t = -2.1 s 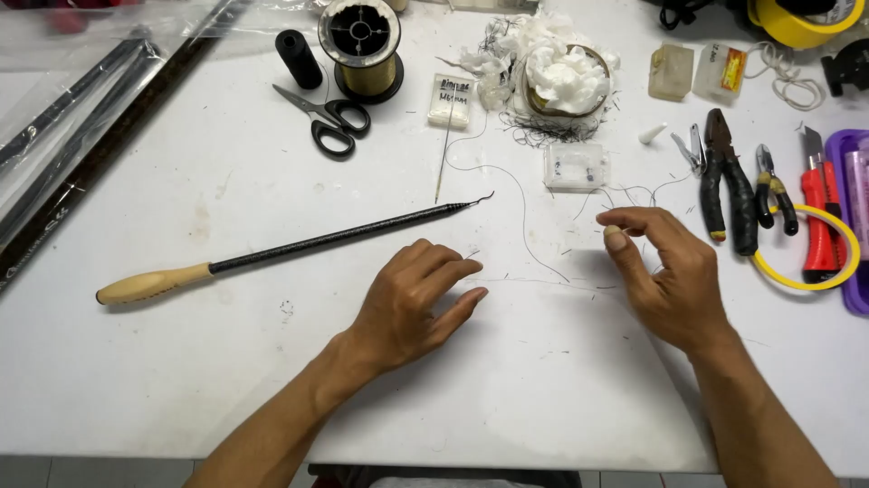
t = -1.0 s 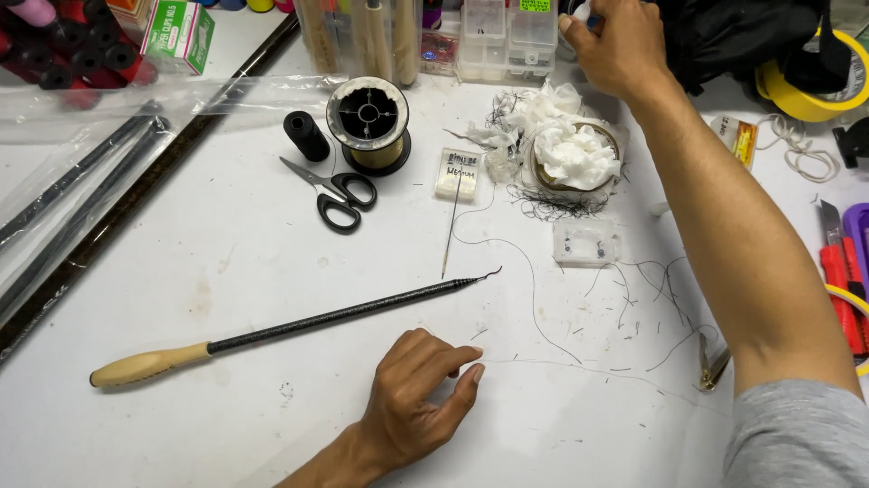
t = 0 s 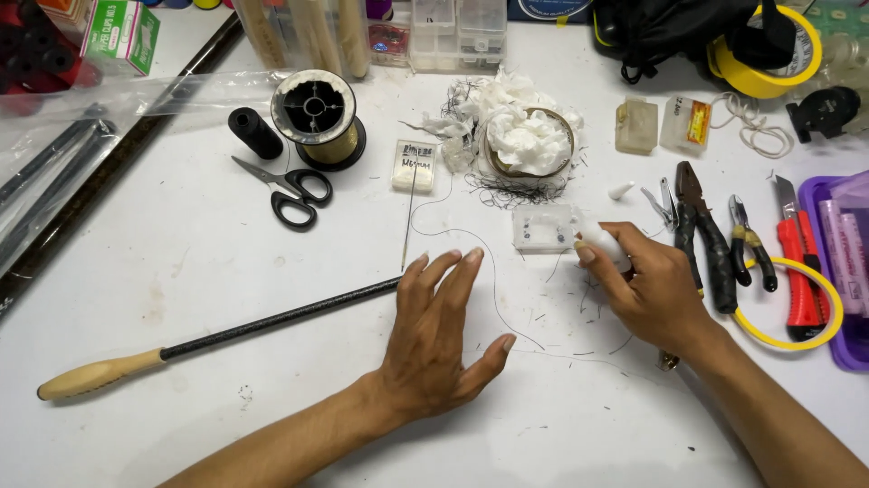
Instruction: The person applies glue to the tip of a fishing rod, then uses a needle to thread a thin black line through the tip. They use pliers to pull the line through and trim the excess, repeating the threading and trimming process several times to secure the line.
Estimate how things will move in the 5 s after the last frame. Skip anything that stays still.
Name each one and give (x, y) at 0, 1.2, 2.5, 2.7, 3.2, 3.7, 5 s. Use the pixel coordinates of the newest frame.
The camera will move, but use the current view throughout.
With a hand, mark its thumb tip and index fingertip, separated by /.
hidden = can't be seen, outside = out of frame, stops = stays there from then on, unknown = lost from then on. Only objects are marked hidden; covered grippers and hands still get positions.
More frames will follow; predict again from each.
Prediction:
small white glue bottle: (606, 249) (572, 245) (572, 244) (573, 244) (574, 245) (583, 242) outside
left hand: (510, 336)/(474, 264) (532, 283)/(505, 200) (528, 286)/(510, 201) (529, 287)/(511, 201) (529, 286)/(511, 200) (528, 281)/(513, 195) (407, 456)/(398, 370)
right hand: (586, 253)/(594, 248) (558, 261)/(567, 240) (561, 250)/(563, 241) (562, 251)/(564, 242) (562, 250)/(563, 241) (568, 250)/(569, 239) outside

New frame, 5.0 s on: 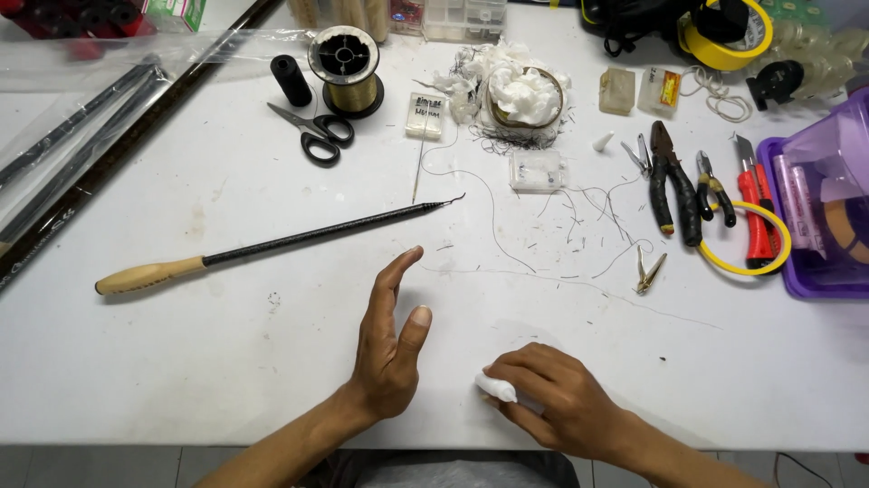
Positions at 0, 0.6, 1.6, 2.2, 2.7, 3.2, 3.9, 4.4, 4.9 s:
black fishing rod with wooden handle: (274, 244) (274, 244) (274, 244) (274, 244) (274, 244) (274, 244) (276, 245) (279, 238) (291, 294)
small white glue bottle: (497, 388) (489, 408) (531, 274) (576, 27) outside outside (519, 4) stops
left hand: (422, 311)/(414, 253) (412, 304)/(398, 244) (366, 221)/(346, 177) (356, 229)/(343, 204) (358, 231)/(345, 205) (358, 231)/(345, 207) (351, 229)/(349, 217) (342, 217)/(336, 215) (343, 268)/(338, 262)
right hand: (494, 396)/(489, 375) (491, 411)/(479, 387) (532, 267)/(521, 248) (547, 46)/(561, 45) (520, 6)/(540, 11) (522, 13)/(542, 2) (642, 152)/(645, 118) (675, 222)/(674, 188) (609, 259)/(605, 228)

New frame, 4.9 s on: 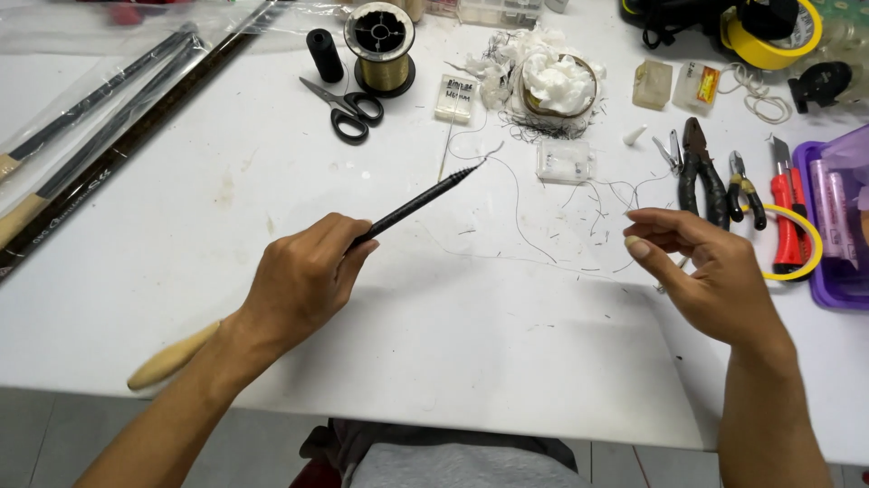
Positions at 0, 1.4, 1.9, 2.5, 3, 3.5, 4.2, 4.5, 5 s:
black fishing rod with wooden handle: (315, 264) (436, 305) (423, 299) (426, 296) (441, 308) (435, 325) (449, 372) stops
left hand: (368, 242)/(363, 235) (487, 313)/(488, 290) (466, 295)/(471, 306) (464, 289)/(468, 314) (476, 309)/(478, 330) (475, 324)/(472, 328) (490, 356)/(482, 360) (496, 354)/(493, 351) (529, 301)/(531, 290)
right hand: (634, 249)/(632, 219) (506, 299)/(503, 302) (513, 297)/(493, 287) (507, 302)/(498, 312) (497, 304)/(457, 289) (502, 317)/(504, 324) (568, 272)/(560, 276) (566, 260)/(555, 263) (580, 245)/(565, 245)

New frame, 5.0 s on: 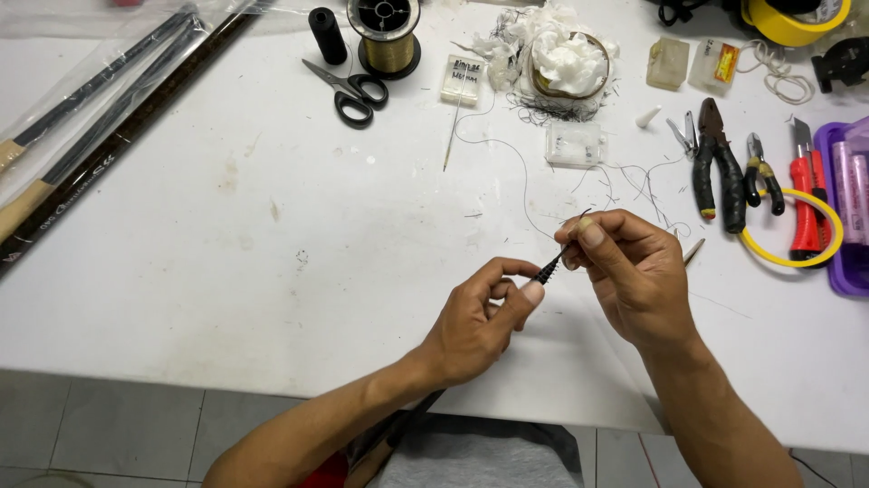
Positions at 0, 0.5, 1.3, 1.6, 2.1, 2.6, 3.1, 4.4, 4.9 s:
black fishing rod with wooden handle: (459, 363) (481, 350) (438, 348) (436, 343) (434, 339) (435, 339) (435, 341) (443, 344) (445, 345)
left hand: (535, 288)/(537, 277) (583, 252)/(578, 268) (520, 255)/(521, 244) (519, 256)/(519, 247) (518, 256)/(516, 230) (518, 256)/(521, 230) (517, 258)/(521, 227) (524, 269)/(533, 246) (527, 272)/(537, 247)
right hand: (589, 231)/(572, 232) (626, 223)/(609, 228) (568, 271)/(568, 269) (567, 268)/(573, 264) (566, 268)/(573, 266) (565, 266)/(569, 266) (565, 265)/(569, 265) (563, 259)/(567, 256) (533, 277)/(534, 277)

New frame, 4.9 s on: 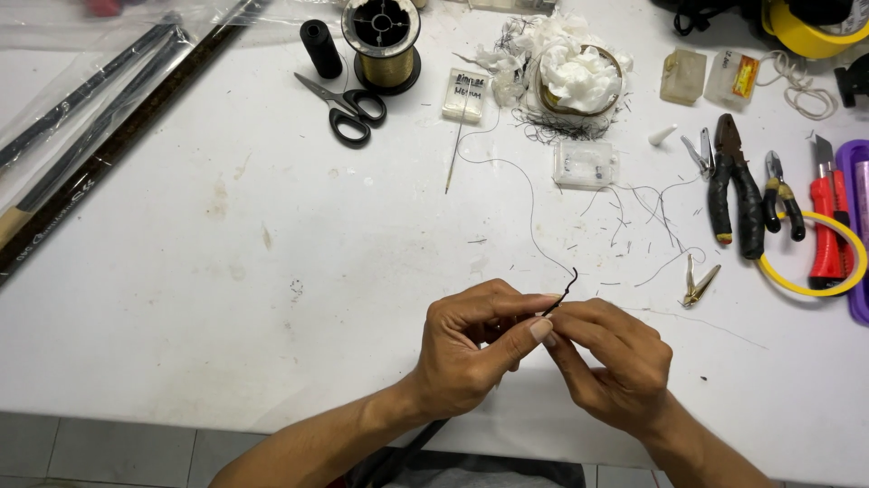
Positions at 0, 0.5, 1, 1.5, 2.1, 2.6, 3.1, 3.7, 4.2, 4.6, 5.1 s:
black fishing rod with wooden handle: (454, 407) (450, 411) (445, 413) (434, 416) (435, 417) (439, 411) (442, 403) stops
long metal needle: (455, 146) (455, 146) (455, 146) hidden hidden (599, 176) (630, 193) (625, 192) (637, 197) (651, 325) (618, 325)
left hand: (543, 326)/(553, 298) (547, 331)/(553, 299) (541, 325)/(549, 296) (535, 322)/(542, 291) (532, 319)/(538, 288) stops
right hand: (547, 326)/(548, 326) (540, 336)/(539, 333) (594, 278)/(569, 266) (433, 161)/(450, 149) (453, 151)/(452, 132) (629, 200)/(620, 201) (644, 196)/(647, 203) (640, 192)/(642, 204) (651, 193)/(655, 205) (703, 332)/(708, 327) (660, 332)/(670, 329)

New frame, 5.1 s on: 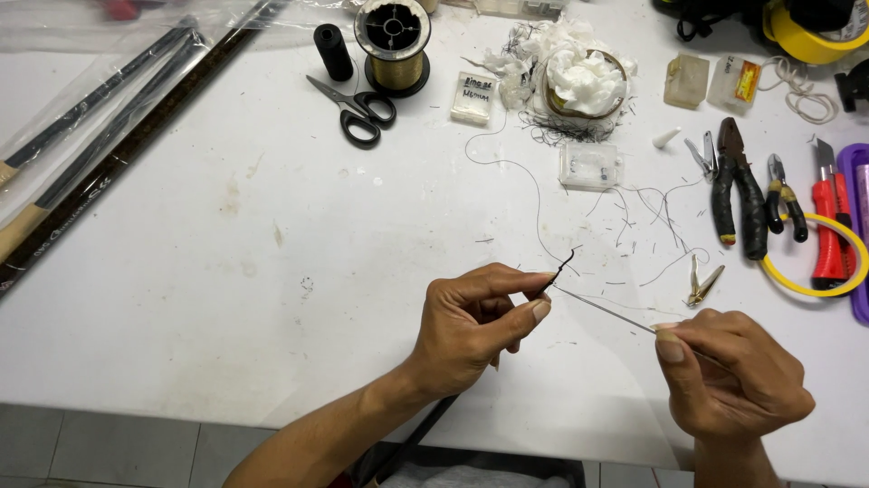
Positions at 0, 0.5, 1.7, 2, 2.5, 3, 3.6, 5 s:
black fishing rod with wooden handle: (458, 390) (457, 390) (458, 389) (456, 394) (455, 395) (453, 396) (455, 395) (411, 393)
long metal needle: (627, 319) (628, 318) (665, 296) (648, 220) (531, 187) (466, 150) stops
left hand: (542, 308)/(548, 279) (543, 307)/(549, 278) (542, 306)/(551, 278) (544, 308)/(549, 279) (541, 310)/(546, 275) (538, 308)/(540, 273) (539, 306)/(537, 261) (567, 322)/(553, 334)
right hand: (667, 328)/(677, 325) (665, 325)/(676, 323) (708, 309)/(699, 318) (650, 253)/(650, 256) (530, 196)/(538, 203) (466, 155)/(476, 168) (567, 180)/(587, 206) (714, 291)/(720, 312)

